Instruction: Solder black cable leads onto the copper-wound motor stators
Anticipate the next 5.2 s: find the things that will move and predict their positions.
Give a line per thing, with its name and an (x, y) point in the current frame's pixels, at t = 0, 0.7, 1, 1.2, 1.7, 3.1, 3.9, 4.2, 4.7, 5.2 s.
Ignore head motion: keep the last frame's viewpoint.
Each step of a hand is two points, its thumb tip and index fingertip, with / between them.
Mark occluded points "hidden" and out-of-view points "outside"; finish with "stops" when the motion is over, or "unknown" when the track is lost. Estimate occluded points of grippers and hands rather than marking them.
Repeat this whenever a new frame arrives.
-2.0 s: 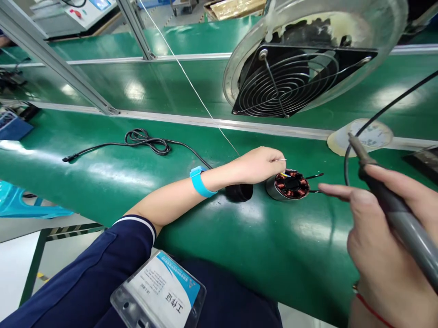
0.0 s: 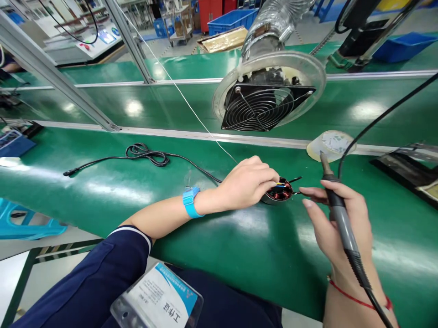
soldering iron: (339, 214) (363, 250) (339, 261) (338, 260) (337, 260) (308, 223) (323, 215) (343, 214) (318, 193) (342, 215)
thin silver solder wire: (202, 124) (209, 132) (210, 134) (211, 136) (213, 139) (212, 134) (213, 130) (218, 119) (203, 130) (209, 126)
left hand: (276, 181)/(274, 187) (278, 192)/(271, 199) (279, 191)/(273, 199) (279, 191)/(274, 199) (281, 191)/(276, 199) (281, 191)/(276, 195) (286, 198)/(279, 200) (281, 188)/(277, 190) (270, 186)/(269, 194) (270, 180)/(273, 189)
right hand: (302, 198)/(318, 182) (334, 226)/(355, 210) (311, 244)/(322, 236) (314, 244)/(330, 234) (314, 245)/(328, 233) (285, 212)/(303, 192) (283, 201)/(305, 182) (302, 197)/(329, 181) (283, 182)/(295, 168) (313, 198)/(325, 179)

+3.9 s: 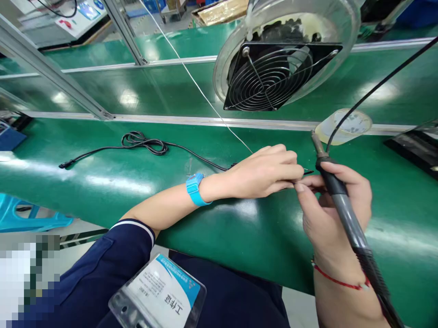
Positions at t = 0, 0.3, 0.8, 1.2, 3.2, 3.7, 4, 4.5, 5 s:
soldering iron: (340, 199) (359, 197) (331, 176) (357, 201) (348, 211) (406, 200) outside outside outside
copper-wound motor stator: (291, 180) (288, 180) (282, 178) (287, 177) stops
thin silver solder wire: (216, 110) (222, 96) (205, 109) (213, 105) (218, 118) (217, 117) (214, 113) (209, 112) (203, 103)
left hand: (297, 182)/(288, 185) (291, 171)/(285, 174) (279, 170)/(277, 179) (278, 164)/(281, 173) (280, 165)/(278, 175) (278, 165)/(277, 175) (278, 164)/(275, 174) (279, 164)/(275, 174) (282, 165)/(276, 174)
right hand: (293, 185)/(321, 163) (314, 181)/(348, 162) (293, 165)/(308, 149) (327, 180)/(342, 160) (339, 206)/(344, 197) unknown

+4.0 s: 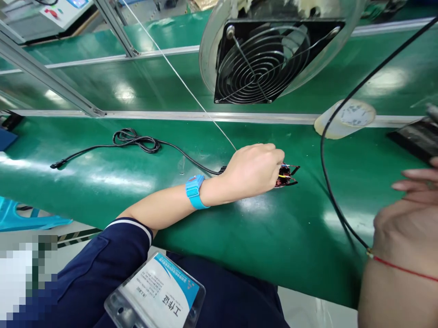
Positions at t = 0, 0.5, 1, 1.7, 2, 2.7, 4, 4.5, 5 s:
copper-wound motor stator: (283, 176) (281, 175) (282, 175) (283, 176) (283, 180) (276, 180) (288, 186) (281, 178) (279, 174)
thin silver solder wire: (203, 108) (197, 107) (189, 99) (174, 104) stops
left hand: (272, 161)/(270, 172) (274, 161)/(269, 171) (276, 162)/(271, 172) (285, 167)/(276, 173) (286, 162)/(275, 174) (285, 161)/(271, 169) (293, 178)/(283, 186) (292, 162)/(279, 170) (282, 156)/(274, 165)

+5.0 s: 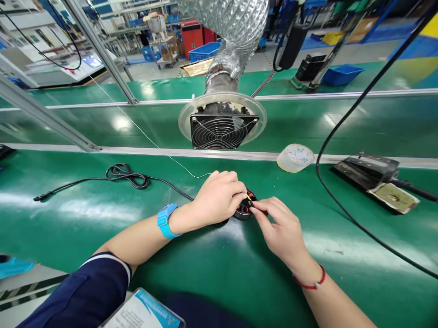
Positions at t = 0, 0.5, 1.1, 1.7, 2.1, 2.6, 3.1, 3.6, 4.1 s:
copper-wound motor stator: (244, 206) (243, 207) (242, 206) (247, 205) (244, 225) (244, 228) (246, 235) (243, 228) (245, 228)
left hand: (244, 191)/(242, 198) (246, 195)/(240, 202) (243, 191)/(236, 197) (239, 206)/(239, 214) (248, 201)/(246, 207) (248, 211)/(241, 220) (244, 219)/(235, 230) (236, 205)/(231, 214) (247, 211)/(238, 217)
right hand: (253, 207)/(248, 208) (253, 205)/(248, 202) (250, 203)/(252, 205) (259, 196)/(249, 190) (254, 220)/(248, 222) (251, 214)/(248, 220) (246, 218)/(246, 228) (250, 216)/(243, 220) (251, 204)/(246, 203)

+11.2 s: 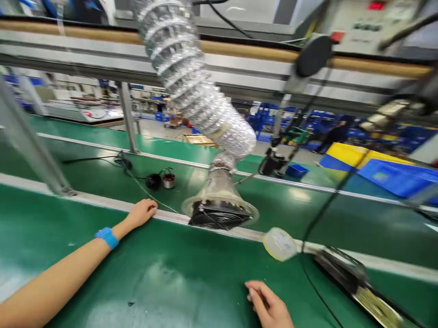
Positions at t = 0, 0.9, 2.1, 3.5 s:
left hand: (156, 209)/(157, 212) (157, 210)/(157, 211) (155, 267)/(163, 249) (139, 251)/(143, 247)

